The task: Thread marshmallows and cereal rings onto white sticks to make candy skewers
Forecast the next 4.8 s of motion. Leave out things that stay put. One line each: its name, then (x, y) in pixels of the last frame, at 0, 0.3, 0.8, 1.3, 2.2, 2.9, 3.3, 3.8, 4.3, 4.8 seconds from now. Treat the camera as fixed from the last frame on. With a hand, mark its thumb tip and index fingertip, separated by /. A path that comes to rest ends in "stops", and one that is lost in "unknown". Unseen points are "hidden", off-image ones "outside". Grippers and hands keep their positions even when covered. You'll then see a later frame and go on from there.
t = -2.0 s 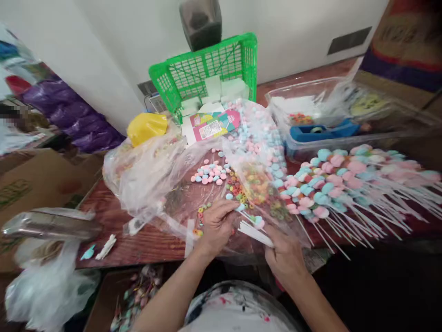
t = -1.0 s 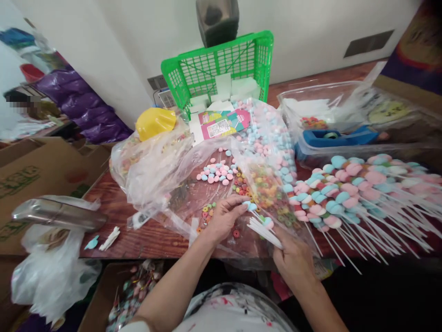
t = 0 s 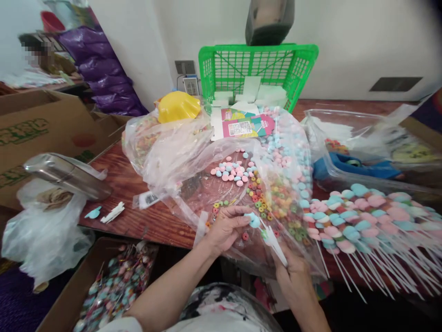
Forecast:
bundle of white sticks: (276, 247) (278, 245) (279, 250) (280, 253) (308, 248) (282, 243) (282, 249) (279, 249) (283, 259) (288, 250)
candy skewer: (264, 232) (265, 234) (273, 235) (277, 235) (294, 230) (279, 224) (276, 229) (276, 231) (281, 239) (275, 229)
blue marshmallow: (253, 219) (256, 221) (269, 227) (269, 223) (292, 219) (276, 219) (274, 222) (273, 225) (277, 235) (275, 226)
green cereal ring: hidden hidden hidden hidden hidden hidden (261, 198) (270, 216) (273, 230) (270, 221)
left hand: (252, 219)/(252, 213) (254, 223)/(253, 218) (264, 225)/(269, 224) (272, 229)/(276, 218) (270, 216)/(275, 201) (246, 194)/(246, 199) (262, 205)/(264, 198) (270, 220)/(267, 213) (276, 237)/(273, 216) (229, 179)/(230, 181)
right hand: (278, 253)/(268, 244) (274, 252)/(265, 248) (289, 260)/(276, 243) (293, 264)/(277, 245) (293, 247)/(286, 239) (293, 252)/(282, 235) (291, 252)/(279, 236) (293, 258)/(279, 238) (293, 261)/(280, 242) (287, 248)/(277, 239)

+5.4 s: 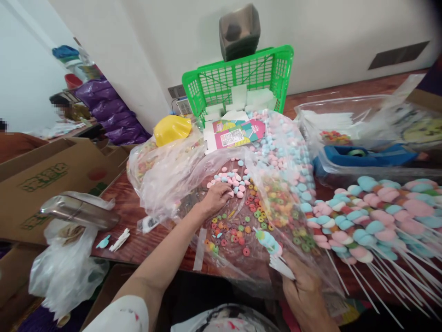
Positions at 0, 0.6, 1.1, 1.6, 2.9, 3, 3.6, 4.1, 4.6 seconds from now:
bundle of white sticks: (282, 267) (283, 270) (277, 272) (278, 269) hidden hidden (276, 248) (263, 245) (252, 258)
candy skewer: hidden hidden hidden hidden hidden hidden (264, 232) (257, 227) (256, 241)
pink marshmallow: (231, 193) (253, 221) (263, 226) (259, 220) hidden hidden hidden hidden hidden
blue marshmallow: hidden (228, 196) (228, 196) (228, 196) (228, 196) (228, 196) (221, 198) (241, 211) (244, 225)
left hand: (231, 196)/(233, 196) (258, 230)/(253, 219) (261, 233)/(268, 232) (249, 224)/(247, 202) (233, 225)/(239, 228) (226, 211)/(229, 219) (221, 199)/(223, 200) (242, 215)/(245, 207) (244, 228)/(248, 223)
right hand: (287, 265)/(273, 253) (294, 274)/(277, 253) (297, 279)/(277, 260) (298, 282)/(279, 256) unknown

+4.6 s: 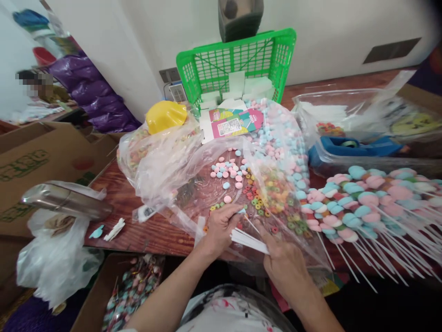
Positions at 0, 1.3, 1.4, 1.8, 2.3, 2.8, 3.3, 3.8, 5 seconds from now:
bundle of white sticks: (249, 242) (261, 237) (261, 236) (254, 245) (290, 228) (273, 239) (264, 242) (270, 240) (262, 241)
candy skewer: (253, 226) (257, 223) (258, 223) (258, 231) (284, 216) (265, 221) (264, 225) stops
blue marshmallow: (242, 211) (247, 211) (248, 214) (252, 215) (261, 219) (268, 224) (266, 228) hidden (266, 229)
green cereal ring: hidden hidden hidden hidden hidden (250, 206) (258, 217) (261, 224) (257, 221)
left hand: (242, 214)/(247, 209) (246, 205)/(249, 202) (247, 209)/(252, 205) (253, 221)/(259, 212) (253, 202)/(258, 203) (252, 209)/(251, 202) (257, 217)/(259, 212) (255, 212)/(255, 198) (240, 177)/(238, 185)
right hand: (274, 248)/(255, 222) (279, 243)/(260, 223) (279, 243)/(262, 223) (271, 249)/(255, 223) (296, 237)/(283, 222) (283, 245)/(266, 225) (284, 250)/(265, 228) (278, 240)/(265, 235) (280, 245)/(265, 228)

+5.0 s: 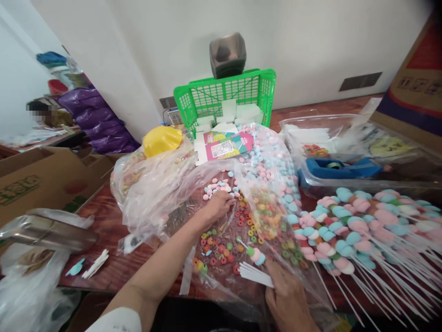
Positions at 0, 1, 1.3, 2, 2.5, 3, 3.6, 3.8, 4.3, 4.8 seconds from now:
bundle of white sticks: (257, 275) (262, 280) (256, 279) (257, 272) (268, 271) (294, 259) (283, 264) (269, 272) (257, 272) (257, 279)
candy skewer: (256, 255) (260, 259) (257, 260) (254, 253) (265, 253) (275, 240) (265, 241) (257, 247) stops
blue marshmallow: (260, 260) (265, 264) (261, 265) (260, 259) (271, 260) (279, 251) (270, 253) (265, 257) (260, 259) (259, 259)
green cereal ring: (251, 251) (255, 254) (252, 254) (251, 249) (263, 251) (275, 241) (265, 243) (257, 248) (252, 250) (253, 247)
pink marshmallow: hidden (239, 236) (242, 237) (243, 238) (259, 246) (271, 233) (261, 235) (251, 240) (247, 244) (249, 239)
red cereal ring: hidden hidden hidden hidden hidden hidden (247, 212) (236, 219) (239, 236) (244, 235)
left hand: (234, 200)/(231, 209) (241, 241)/(240, 234) (242, 244)/(246, 238) (248, 244)/(249, 228) (250, 248)/(254, 233) (239, 225)/(249, 223) (243, 219)/(249, 216) (236, 222)/(237, 217) (239, 237)/(238, 229) (244, 238)/(246, 231)
right hand: (277, 280)/(260, 259) (284, 288)/(263, 268) (279, 290)/(260, 267) (273, 283)/(254, 258) (281, 278)/(264, 263) (276, 261)/(271, 270) (277, 265)/(265, 262) (276, 273)/(259, 260) (278, 280)/(259, 258) (273, 282)/(254, 259)

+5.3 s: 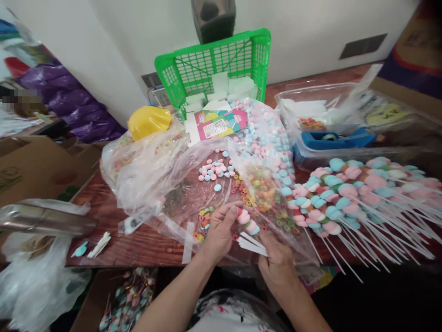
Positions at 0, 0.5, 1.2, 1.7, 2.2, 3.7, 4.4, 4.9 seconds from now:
bundle of white sticks: (253, 244) (269, 249) (281, 233) (276, 232) (270, 240) (260, 245) (274, 242) (304, 263)
candy skewer: (249, 223) (254, 231) (260, 220) (257, 219) (253, 226) (254, 227) (255, 226) (262, 227)
blue marshmallow: (255, 231) (258, 237) (263, 230) (262, 229) (259, 234) (263, 237) (262, 236) (273, 238)
green cereal ring: (248, 223) (253, 222) (260, 221) (257, 220) (254, 227) (257, 229) (257, 228) (265, 229)
pink marshmallow: (244, 217) (252, 227) (258, 215) (254, 214) (249, 221) (252, 223) (251, 223) (258, 223)
red cereal ring: (239, 212) (246, 223) (253, 209) (250, 209) (244, 217) (247, 218) (246, 220) (250, 221)
pink and blue marshmallow: hidden hidden hidden hidden (238, 206) (242, 211) (244, 217) (248, 217)
left hand: (239, 205)/(243, 204) (248, 226)/(255, 227) (217, 184)/(219, 185) (219, 182)/(224, 180) (241, 210)/(242, 202) (242, 214)/(240, 205) (242, 218)/(242, 213) (244, 215)/(244, 208)
right hand: (270, 249)/(252, 231) (267, 246)/(257, 253) (266, 237)/(263, 245) (265, 238)/(261, 246) (267, 242)/(263, 253) (275, 255)/(260, 248) (268, 243)/(260, 251) (272, 246)/(265, 251)

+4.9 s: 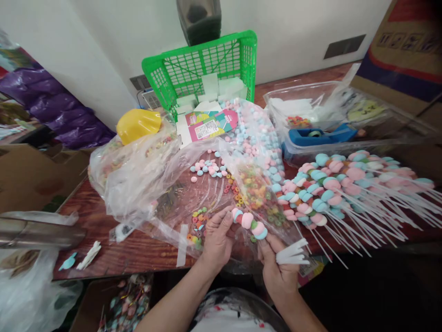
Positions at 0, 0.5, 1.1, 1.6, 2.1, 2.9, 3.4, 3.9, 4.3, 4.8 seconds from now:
bundle of white sticks: (291, 255) (242, 253) (244, 248) (324, 179) (345, 239) (244, 227) (252, 220) (254, 231) (257, 230) (254, 233)
candy skewer: (251, 223) (244, 230) (241, 231) (332, 168) hidden hidden hidden hidden hidden hidden
blue marshmallow: (262, 233) (256, 234) (249, 234) hidden hidden hidden hidden hidden hidden hidden
pink marshmallow: (247, 220) (244, 234) (237, 229) hidden hidden hidden hidden hidden hidden hidden
pink and blue marshmallow: (236, 215) (245, 220) hidden hidden hidden hidden hidden hidden hidden hidden
blue marshmallow: hidden hidden hidden hidden hidden hidden (213, 182) (219, 203) (220, 207) (221, 210)
left hand: (233, 213)/(233, 207) (241, 221)/(244, 213) (234, 216)/(238, 220) (229, 213)/(234, 200) (232, 237)/(239, 239) (213, 177)/(219, 177) (212, 182)/(214, 177) (217, 204)/(217, 194) (219, 208)/(217, 198) (218, 210)/(218, 202)
right hand: (261, 242)/(255, 247) (258, 256)/(242, 247) (259, 255)/(243, 242) (352, 198)/(336, 193) (290, 226)/(284, 216) (247, 232)/(234, 222) (253, 231)/(247, 219) (258, 242)/(251, 238) (260, 242)/(253, 238) (258, 246)/(246, 232)

